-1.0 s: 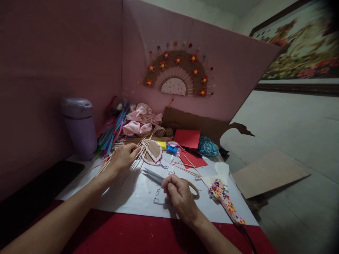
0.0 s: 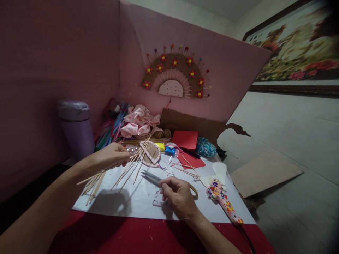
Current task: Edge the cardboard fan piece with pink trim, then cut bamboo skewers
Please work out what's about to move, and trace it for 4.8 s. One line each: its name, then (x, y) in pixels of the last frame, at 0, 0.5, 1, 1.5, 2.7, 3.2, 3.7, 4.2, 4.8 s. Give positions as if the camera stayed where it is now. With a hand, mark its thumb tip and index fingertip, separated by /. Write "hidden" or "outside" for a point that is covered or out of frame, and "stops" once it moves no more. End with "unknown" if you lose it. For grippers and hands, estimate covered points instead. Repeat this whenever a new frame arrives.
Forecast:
pair of bamboo skewers: (103, 171) (154, 168) (145, 149) (152, 162) (167, 160) (163, 155) (160, 152) stops
left hand: (132, 155)/(124, 162) (159, 161)/(156, 172) (148, 151)/(147, 159) (157, 161)/(155, 166) (162, 175)/(159, 181) (159, 172)/(157, 178) (159, 170)/(156, 177) (162, 168)/(161, 177) (161, 166)/(163, 173)
right hand: (162, 184)/(158, 185) (166, 177)/(164, 182) (185, 166)/(183, 166) (159, 188)/(154, 191) (157, 190)/(156, 195) (159, 191)/(156, 195) (158, 190)/(155, 195) (157, 187)/(154, 194) (159, 191)/(155, 196)

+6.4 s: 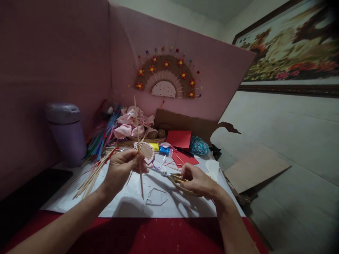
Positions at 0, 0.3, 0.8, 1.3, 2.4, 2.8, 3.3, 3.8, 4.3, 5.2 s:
scissors with gold handles: (171, 177) (179, 163) (165, 178) (164, 178) (163, 178) (163, 179) (163, 179) (163, 180) (163, 177) (162, 177)
pair of bamboo skewers: (139, 148) (135, 170) (132, 177) (132, 178) (132, 179) (132, 179) (132, 178) (132, 177) (136, 168) (134, 168)
left hand: (144, 155)/(144, 162) (144, 157)/(143, 165) (144, 165)/(141, 175) (147, 167)/(142, 178) (148, 168)/(143, 178) (147, 169)/(144, 178) (147, 167)/(144, 178) (145, 168)/(141, 178) (141, 166)/(140, 171) (144, 165)/(141, 172)
right hand: (182, 184)/(183, 176) (181, 170)/(175, 165) (166, 190)/(161, 182) (169, 190)/(161, 184) (166, 189)/(160, 183) (167, 189)/(160, 182) (165, 190)/(160, 183) (159, 192)/(159, 185) (153, 190)/(159, 182) (153, 190)/(158, 183)

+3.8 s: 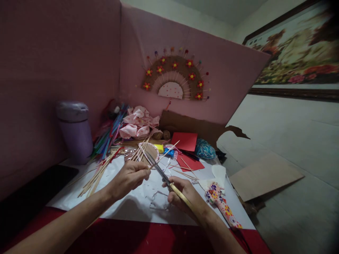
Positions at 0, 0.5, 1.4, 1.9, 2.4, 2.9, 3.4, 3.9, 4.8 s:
scissors with gold handles: (169, 183) (168, 181) (167, 181) (167, 182) (167, 182) (167, 182) (167, 183) (170, 185) (167, 190)
pair of bamboo skewers: (137, 179) (141, 169) (139, 170) (139, 176) (138, 176) (137, 173) (137, 177) (132, 166) (135, 186)
left hand: (151, 171)/(146, 180) (146, 167)/(145, 172) (149, 167)/(146, 174) (151, 166)/(145, 174) (150, 167)/(144, 173) (148, 166)/(146, 174) (149, 168)/(144, 172) (145, 154)/(141, 162) (158, 182)/(150, 188)
right hand: (165, 196)/(164, 189) (158, 194)/(163, 185) (158, 194)/(163, 186) (158, 196)/(163, 186) (159, 198)/(162, 187) (158, 196)/(162, 187) (158, 198)/(162, 187) (169, 198)/(172, 184) (168, 182)/(165, 178)

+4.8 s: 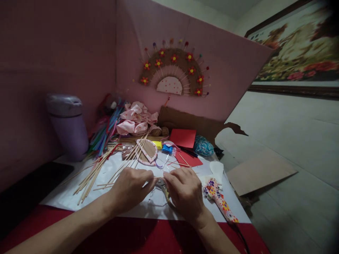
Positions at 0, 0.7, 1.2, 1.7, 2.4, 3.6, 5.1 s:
pair of bamboo skewers: (132, 183) (129, 187) (126, 179) (109, 159) hidden hidden hidden
left hand: (156, 179)/(148, 185) (151, 178)/(146, 185) (157, 172)/(152, 181) (127, 146)/(125, 153) (129, 154)/(126, 160) (153, 169)/(152, 174) (150, 176)/(148, 182)
right hand: (166, 179)/(163, 175) (162, 180)/(163, 184) (178, 169)/(173, 168) (173, 172)/(169, 172) (171, 175)/(166, 177) (167, 178)/(163, 179) (162, 181)/(158, 185)

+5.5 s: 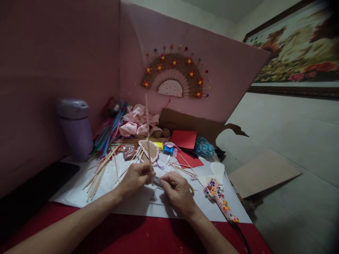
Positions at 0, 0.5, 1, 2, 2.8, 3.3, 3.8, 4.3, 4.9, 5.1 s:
scissors with gold handles: (167, 185) (167, 185) (167, 185) (164, 184) (174, 172) (169, 174) (168, 173) (167, 173) (163, 176) (163, 176)
pair of bamboo skewers: (149, 143) (147, 140) (146, 150) (133, 170) (130, 166) (130, 140) (138, 142) (142, 143) (142, 164) (143, 164)
left hand: (156, 174)/(153, 178) (158, 168)/(156, 173) (149, 154)/(152, 160) (143, 150)/(144, 158) (139, 149)/(139, 153) (136, 143)/(137, 146) (143, 147)/(144, 153) (148, 146)/(147, 152) (151, 155)/(148, 166) (152, 159)/(147, 170)
right hand: (162, 180)/(159, 185) (157, 187)/(156, 195) (145, 201)/(148, 209) (180, 193)/(173, 188) (173, 174)/(172, 172) (166, 179)/(168, 174) (164, 180)/(168, 174) (162, 183)/(167, 176) (160, 194)/(162, 179) (160, 194)/(162, 180)

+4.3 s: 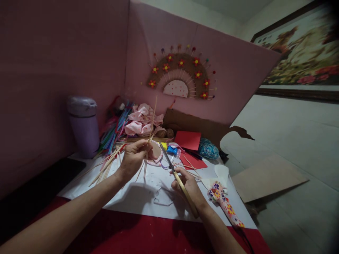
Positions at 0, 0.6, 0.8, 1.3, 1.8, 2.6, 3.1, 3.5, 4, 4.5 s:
scissors with gold handles: (175, 174) (172, 178) (172, 178) (172, 179) (172, 178) (172, 181) (171, 180) stops
pair of bamboo skewers: (149, 143) (149, 163) (150, 164) (150, 166) (151, 167) (150, 167) (150, 162) (149, 169) (148, 163) (148, 163)
left hand: (155, 146)/(153, 151) (157, 155)/(154, 166) (159, 159)/(154, 170) (161, 162)/(156, 172) (161, 161)/(156, 172) (158, 163)/(154, 173) (155, 161)/(151, 171) (158, 164)/(148, 170) (153, 162)/(152, 169) (155, 160)/(151, 167)
right hand: (168, 184)/(171, 177) (166, 195)/(167, 180) (166, 195)/(167, 180) (167, 196)/(167, 180) (170, 198)/(167, 179) (164, 194)/(168, 184) (163, 192)/(167, 183) (161, 197)/(166, 183) (162, 194)/(166, 184) (163, 193)/(166, 182)

